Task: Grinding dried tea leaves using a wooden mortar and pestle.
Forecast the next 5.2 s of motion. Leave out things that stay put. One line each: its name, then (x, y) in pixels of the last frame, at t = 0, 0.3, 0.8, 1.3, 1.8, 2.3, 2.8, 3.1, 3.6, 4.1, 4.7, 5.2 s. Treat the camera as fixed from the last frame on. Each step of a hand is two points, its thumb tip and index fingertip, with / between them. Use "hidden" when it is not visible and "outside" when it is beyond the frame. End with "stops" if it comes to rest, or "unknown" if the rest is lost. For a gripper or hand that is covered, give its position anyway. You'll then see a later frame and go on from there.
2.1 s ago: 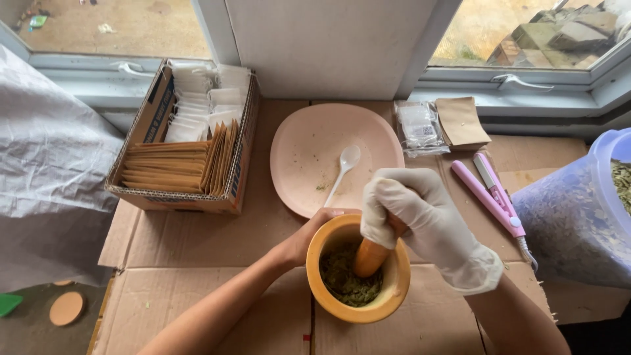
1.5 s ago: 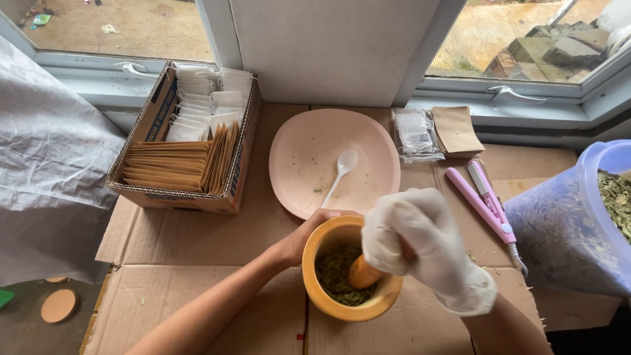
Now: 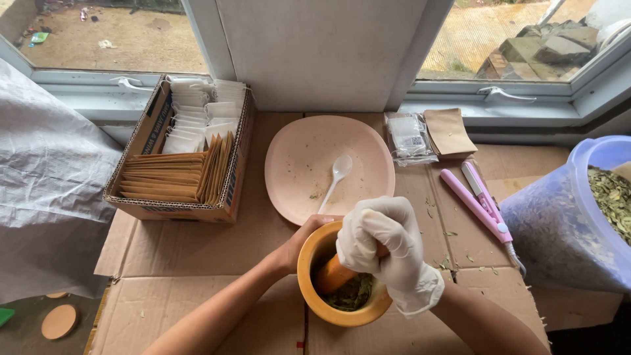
wooden pestle: (351, 262) (367, 249) (347, 261) (352, 274) (362, 270) (347, 265) (341, 274) (351, 283) (348, 287) (346, 272) (343, 261) (342, 261)
left hand: (338, 226)/(335, 244) (338, 225)/(362, 239) (337, 231)/(335, 248) (340, 228)/(338, 242) (338, 221)/(363, 241) (339, 241)/(354, 238) (340, 233)/(345, 248) (338, 220)/(360, 234) (338, 221)/(367, 236) (340, 221)/(341, 243) (340, 227)/(350, 242) (337, 220)/(340, 246)
right hand: (359, 213)/(373, 253) (349, 228)/(373, 266) (342, 219)/(365, 251) (328, 253)/(370, 275) (341, 264)/(379, 287) (334, 251)/(366, 281) (341, 242)/(365, 277) (333, 255)/(365, 289) (332, 254)/(363, 287) (343, 230)/(360, 266) (352, 211)/(361, 251) (349, 219)/(362, 257)

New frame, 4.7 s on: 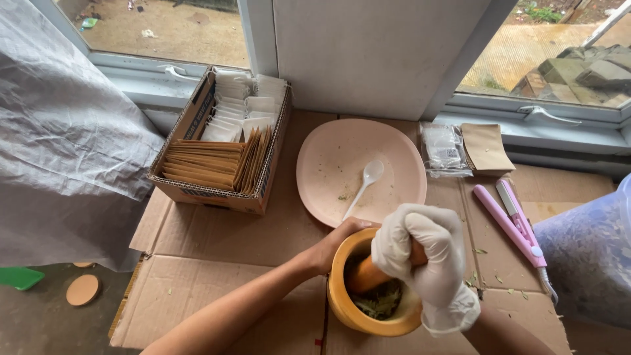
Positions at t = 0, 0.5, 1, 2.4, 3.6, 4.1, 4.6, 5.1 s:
wooden mortar: (377, 283) (377, 284) (377, 284) (375, 280) (369, 272) stops
wooden pestle: (386, 265) (385, 265) (388, 267) (395, 286) (397, 275) (394, 280) (382, 260) (413, 270)
left hand: (373, 233)/(381, 248) (371, 225)/(372, 252) (372, 228)/(382, 254) (368, 219)/(401, 238) (357, 214)/(391, 230) stops
right hand: (400, 217)/(405, 258) (395, 224)/(406, 264) (396, 228)/(407, 265) (391, 275)/(409, 300) (398, 293)/(411, 314) (384, 272)/(412, 306) (359, 238)/(369, 267) (403, 242)/(405, 282)

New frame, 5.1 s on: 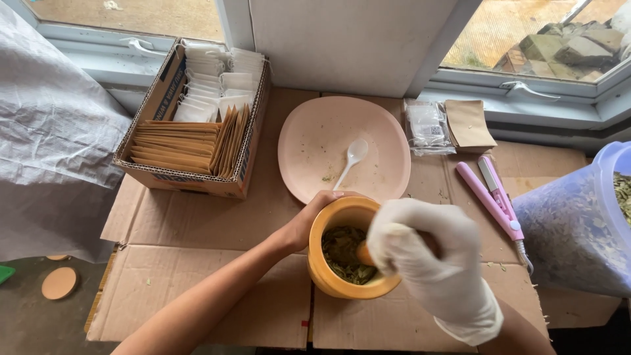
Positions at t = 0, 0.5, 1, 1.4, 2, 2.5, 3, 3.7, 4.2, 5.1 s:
wooden pestle: (396, 249) (384, 234) (373, 238) (387, 239) (378, 240) (378, 248) (382, 250) (364, 246) (369, 237) (365, 251)
left hand: (342, 191)/(373, 206) (343, 192)/(375, 210) (344, 192)/(375, 208) (345, 192)/(378, 203) (343, 193)/(375, 196) (345, 192)/(375, 211) (346, 192)/(374, 209) (346, 191)/(355, 210) (345, 191)/(377, 206) (346, 193)/(379, 209)
right hand: (386, 221)/(389, 261) (411, 220)/(420, 260) (367, 218)/(398, 257) (374, 226)/(396, 276) (359, 208)/(386, 250) (389, 233)/(404, 264) (361, 228)/(372, 270) (338, 259)/(354, 269) (353, 232)/(361, 250) (334, 256)/(348, 262)

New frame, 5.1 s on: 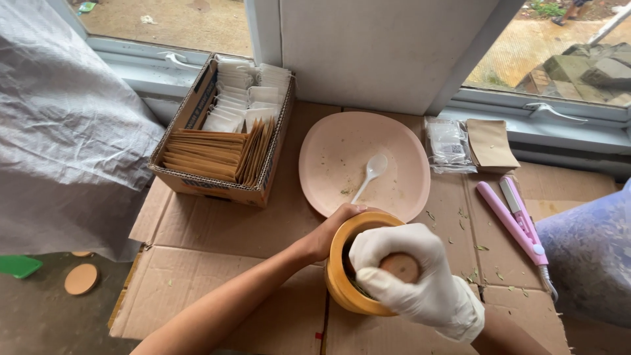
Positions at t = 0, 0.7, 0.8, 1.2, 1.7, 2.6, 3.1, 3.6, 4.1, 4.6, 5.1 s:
wooden pestle: (389, 267) (386, 246) (387, 251) (390, 251) (391, 259) (398, 278) (393, 271) (393, 259) (402, 245) (420, 242) (432, 271)
left hand: (366, 208)/(399, 225) (364, 206)/(375, 225) (364, 206)/(379, 229) (367, 208)/(368, 236) (367, 209)/(397, 230) (368, 211)/(400, 229) (370, 212)/(403, 230) (370, 213)/(393, 232) (365, 211)/(371, 240) (360, 212)/(393, 226) (346, 208)/(385, 207)
right hand: (359, 270)/(371, 277) (375, 210)/(375, 223) (364, 248)/(372, 251) (379, 212)/(380, 233) (384, 262)/(395, 266) (371, 286)/(394, 297) (367, 283)/(379, 283) (359, 243)/(368, 258) (381, 234)/(383, 241) (399, 220)/(407, 244) (451, 281)/(443, 303)

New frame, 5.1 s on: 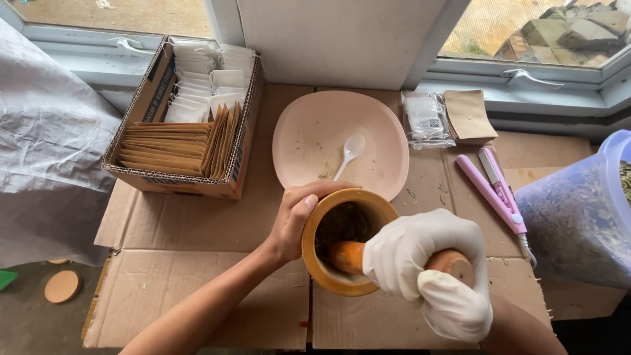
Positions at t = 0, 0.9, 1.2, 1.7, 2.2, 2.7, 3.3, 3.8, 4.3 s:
wooden mortar: (351, 243) (348, 242) (351, 243) (351, 244) (354, 250) (344, 234) (348, 239) (369, 265) (364, 254)
wooden pestle: (396, 262) (366, 269) (393, 271) (358, 290) (388, 267) (373, 247) (369, 253) (420, 269) (383, 236)
left hand: (315, 196)/(358, 192) (311, 195)/(355, 192) (312, 194)/(356, 194) (313, 198)/(359, 198) (315, 200)/(361, 199) (300, 184)/(352, 187) (302, 195)/(356, 191) (327, 208)/(375, 216) (326, 193)/(374, 210)
right hand: (412, 275)/(411, 293) (362, 286)/(370, 300) (406, 303)/(406, 314) (347, 343)/(350, 340) (387, 305)/(387, 310) (371, 249)/(382, 271) (375, 262)/(388, 281) (434, 283)/(433, 306) (377, 218)/(388, 246)

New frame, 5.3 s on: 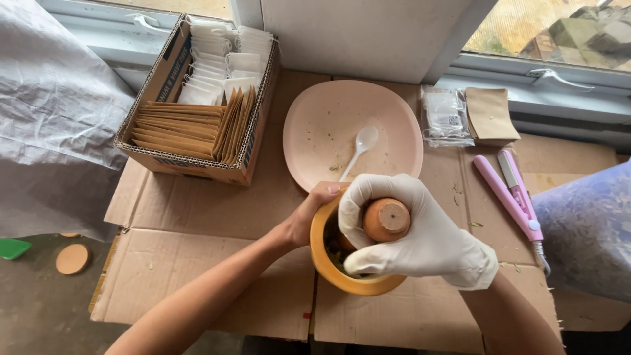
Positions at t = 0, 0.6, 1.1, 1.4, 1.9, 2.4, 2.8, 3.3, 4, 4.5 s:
wooden mortar: (359, 243) (360, 239) (368, 241) (370, 246) (369, 249) (370, 250) stops
wooden pestle: (374, 226) (394, 240) (383, 248) (388, 219) (388, 262) (391, 253) (387, 241) (396, 248) stops
left hand: (341, 184)/(372, 193) (332, 178)/(386, 200) (323, 194)/(387, 193) (313, 263)/(375, 161) (332, 293)/(383, 184) (330, 297)/(389, 199) (339, 294)/(390, 213) (341, 296)/(400, 214) (337, 296)/(389, 210) (338, 296)/(392, 207)
right hand: (336, 258)/(351, 234) (379, 274)/(376, 253) (361, 276)/(361, 264) (353, 226)/(373, 219) (346, 263)/(366, 280) (349, 257)/(369, 265) (348, 228)/(366, 246) (355, 247)/(377, 260) (362, 235)/(384, 248) (352, 248)/(376, 254)

